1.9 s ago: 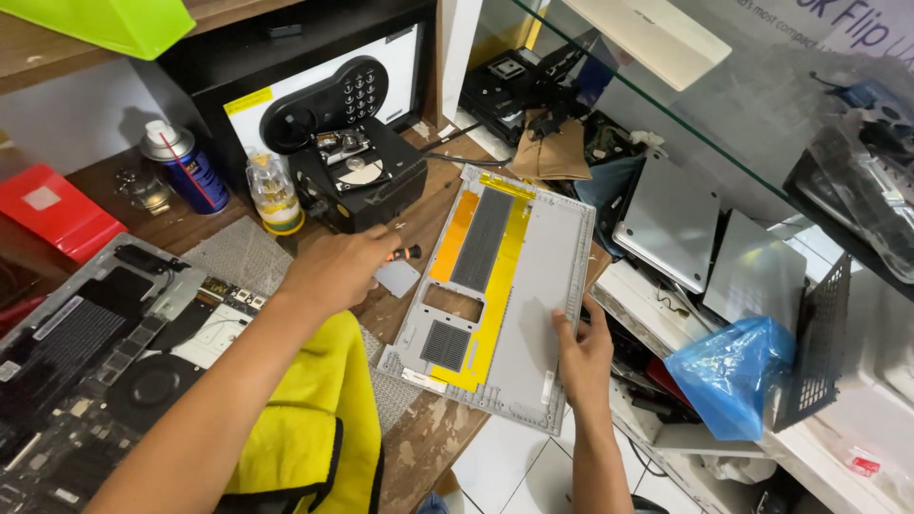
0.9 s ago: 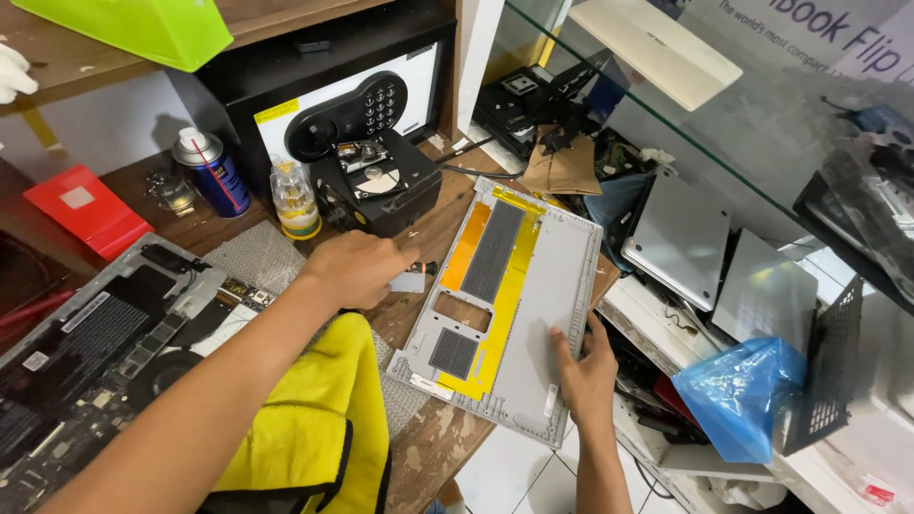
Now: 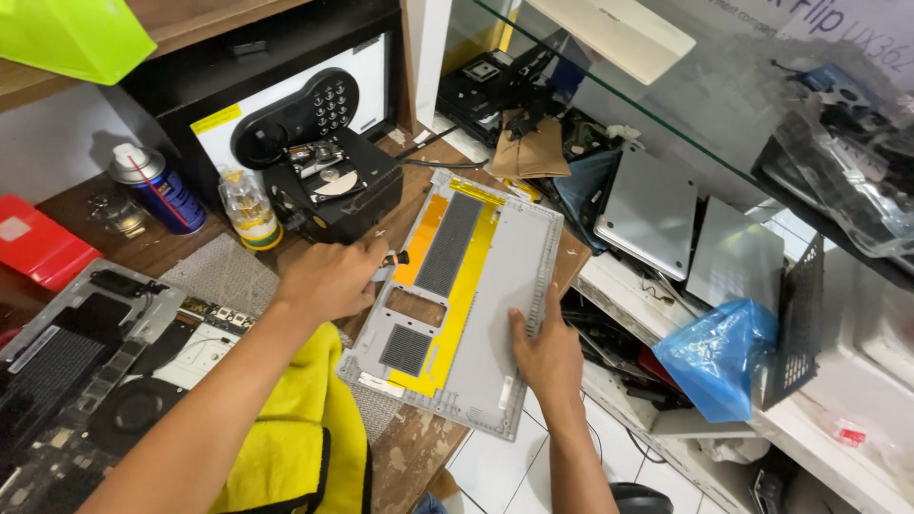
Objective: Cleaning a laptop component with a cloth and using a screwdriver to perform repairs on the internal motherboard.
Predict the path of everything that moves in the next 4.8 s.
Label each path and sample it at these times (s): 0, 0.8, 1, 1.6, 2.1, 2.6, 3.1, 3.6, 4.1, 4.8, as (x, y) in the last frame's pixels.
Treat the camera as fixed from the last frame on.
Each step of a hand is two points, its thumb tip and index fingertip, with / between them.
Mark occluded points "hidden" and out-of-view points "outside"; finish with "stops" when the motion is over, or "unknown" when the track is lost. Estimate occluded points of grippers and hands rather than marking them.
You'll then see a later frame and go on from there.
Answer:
silver laptop bottom cover with yellow tape: (457, 300) (452, 296) (445, 290) (448, 280) (455, 279) (448, 271) stops
orange and black screwdriver: (390, 258) (401, 265) (430, 255) (406, 266) (336, 292) (326, 275) (316, 258) (301, 268) (307, 246) (291, 247)
small gray rectangular plate: (383, 273) (413, 272) (422, 271) (423, 251) (426, 248) (415, 236) (414, 236) (407, 241) (411, 243) (365, 299)
left hand: (365, 289)/(373, 259) (375, 270)/(384, 259) (398, 254)/(412, 250) (386, 277)/(389, 268) (344, 348)/(330, 303) (325, 314)/(315, 285) (337, 302)/(322, 277) (337, 304)/(316, 294) (339, 275)/(320, 267) (283, 284)/(278, 266)
right hand: (513, 312)/(554, 289) (523, 304)/(556, 274) (508, 302)/(546, 266) (493, 273)/(519, 249) (435, 268)/(436, 241) (426, 251)/(423, 231) (422, 250)/(426, 219) (414, 249)/(416, 233) (422, 253)/(422, 221) (383, 278)/(381, 263)

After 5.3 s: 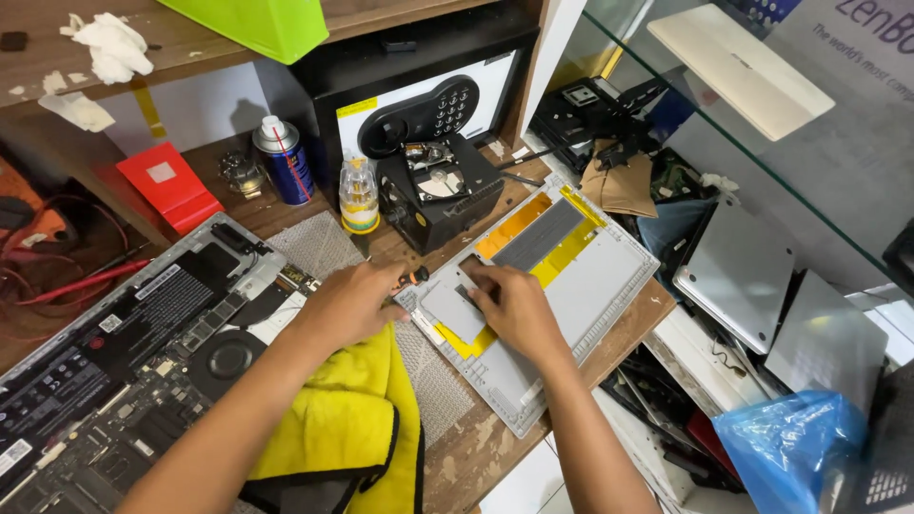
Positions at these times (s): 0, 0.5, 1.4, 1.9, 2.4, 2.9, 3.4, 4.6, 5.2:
orange and black screwdriver: (406, 280) (363, 255) (66, 474) (51, 500) (192, 402) (187, 391) (192, 400) (161, 432) (175, 420)
left hand: (398, 323)/(401, 294) (390, 286)/(368, 261) (41, 450)/(81, 439) outside unknown
right hand: (470, 293)/(469, 273) (459, 277)/(460, 260) (273, 453)/(230, 402) outside (184, 454)/(176, 432) (179, 451)/(172, 429) (174, 456)/(170, 430) (155, 464)/(184, 433) (168, 448)/(200, 436)

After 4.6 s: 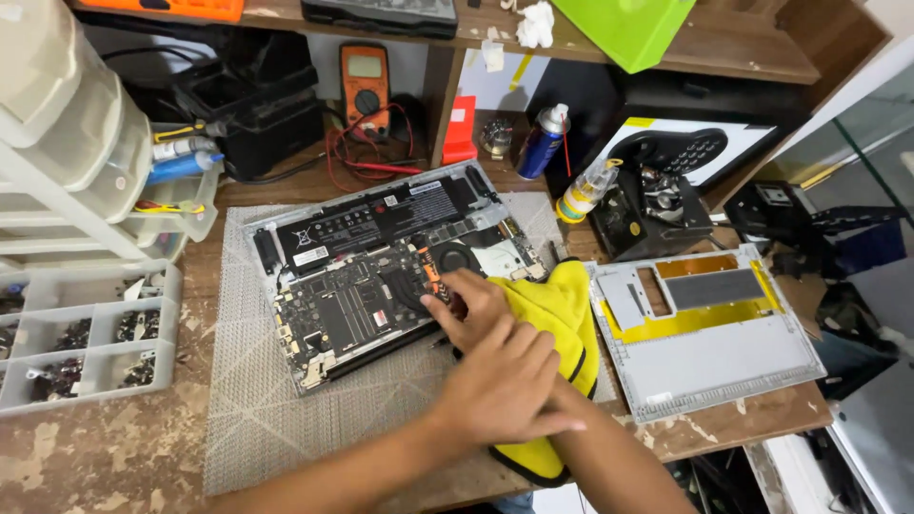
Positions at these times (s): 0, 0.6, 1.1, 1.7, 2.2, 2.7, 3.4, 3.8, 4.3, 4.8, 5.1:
orange and black screwdriver: (433, 277) (442, 274) (445, 262) (450, 255) (452, 250) (454, 247) (458, 247) (459, 247) (455, 250) (430, 273) (416, 286)
left hand: (584, 432)/(543, 356) (634, 420)/(582, 378) (644, 422)/(601, 397) (576, 356)/(543, 347) (580, 355)/(559, 346) (581, 359)/(563, 359) (605, 375)/(568, 354) (611, 407)/(583, 408) (443, 281)/(438, 282) (407, 274)/(407, 270) (413, 283)/(409, 258)
right hand: (425, 294)/(439, 287) (432, 290)/(447, 295) (434, 280)/(443, 274) (434, 273)/(450, 279) (436, 267)/(454, 273) (442, 266)/(454, 268) (445, 265)/(458, 265) (445, 263)/(459, 272) (450, 275)/(449, 269) (427, 309)/(431, 280) (422, 323)/(436, 295)

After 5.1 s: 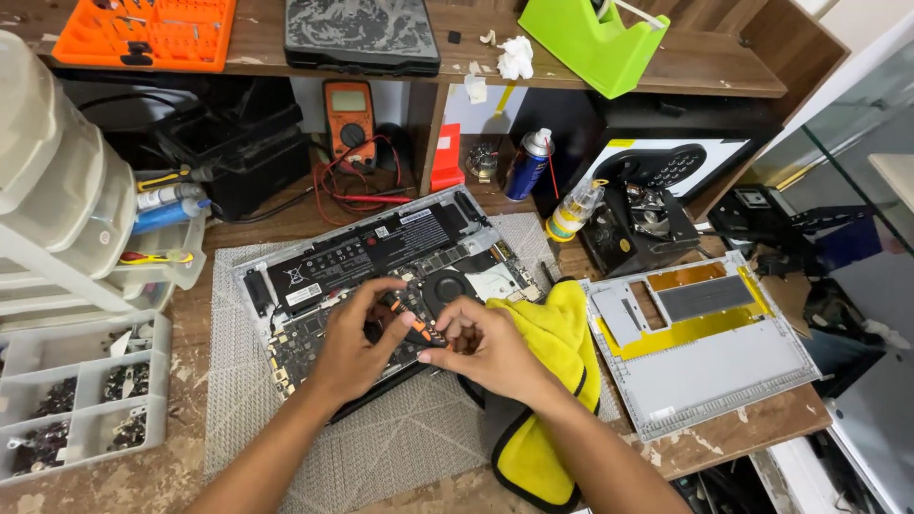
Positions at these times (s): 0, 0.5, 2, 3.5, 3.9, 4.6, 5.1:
orange and black screwdriver: (416, 323) (426, 322) (408, 317) (309, 287) (294, 305) (277, 255) (270, 262)
yellow and gray cloth: (537, 388) (537, 388) (538, 385) (383, 272) (409, 132) (374, 75) (374, 75)
left hand: (412, 320)/(407, 294) (423, 335)/(424, 320) (409, 335)/(410, 323) (359, 317)/(336, 316) (347, 317)/(350, 287) (323, 291)/(285, 284) (324, 300)/(269, 289)
right hand: (424, 360)/(436, 331) (454, 315)/(454, 301) (493, 343)/(493, 282) (411, 342)/(414, 265) (445, 194)/(452, 145) (476, 226)/(472, 204) (473, 270)/(488, 241)

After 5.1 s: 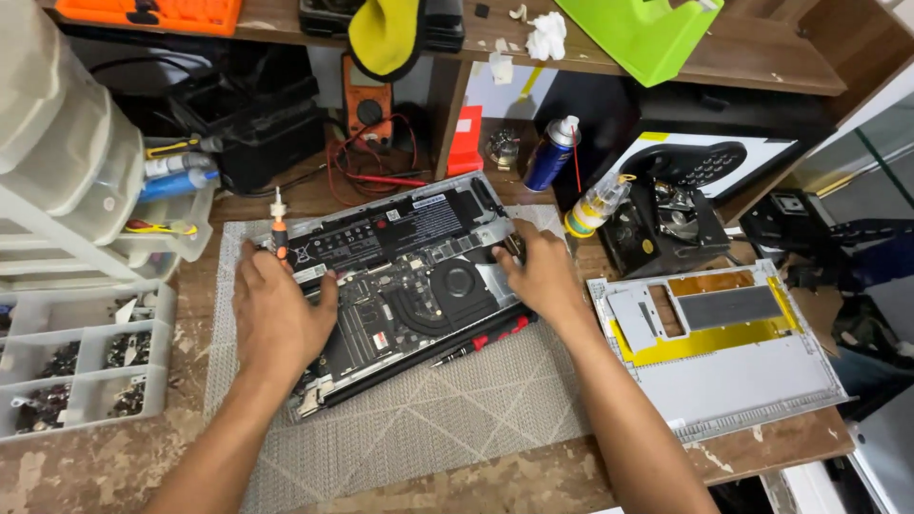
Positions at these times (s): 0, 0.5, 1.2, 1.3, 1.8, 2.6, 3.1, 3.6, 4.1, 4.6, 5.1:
orange and black screwdriver: (280, 240) (263, 237) (413, 306) (426, 317) (387, 287) (390, 289) (398, 300) (409, 306) (413, 305) (415, 302) (483, 289)
open laptop with exposed motherboard: (403, 290) (398, 312) (393, 321) stops
red and black screwdriver: (486, 340) (486, 340) (515, 407) (545, 380) (540, 282) (544, 291) (544, 282) stops
left hand: (333, 281)/(278, 267) (316, 282)/(270, 272) (427, 338)/(407, 332) (437, 347)/(411, 350) (402, 320)/(378, 325) (402, 320)/(375, 324) (408, 318)/(383, 333) (408, 326)/(389, 340) (411, 329)/(391, 340) (421, 326)/(398, 335) (498, 315)/(474, 324)
right hand: (488, 261)/(506, 232) (509, 270)/(527, 243) (525, 417)/(512, 409) (543, 379)/(526, 366) (533, 276)/(534, 271) (537, 287)/(547, 281) (515, 296)/(509, 283) (503, 313)/(483, 307) (498, 308)/(487, 297) (492, 303)/(485, 293) (564, 275)/(555, 256)

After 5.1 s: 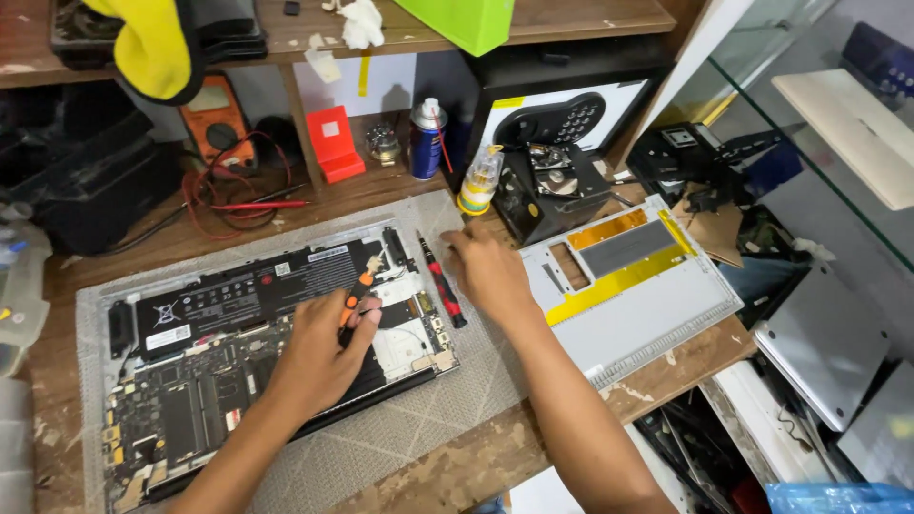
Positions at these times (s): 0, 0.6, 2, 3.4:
orange and black screwdriver: (356, 296) (371, 287) stops
right hand: (453, 259)/(442, 242) (478, 250)/(471, 246) (466, 240)/(465, 234) (500, 300)/(548, 254)

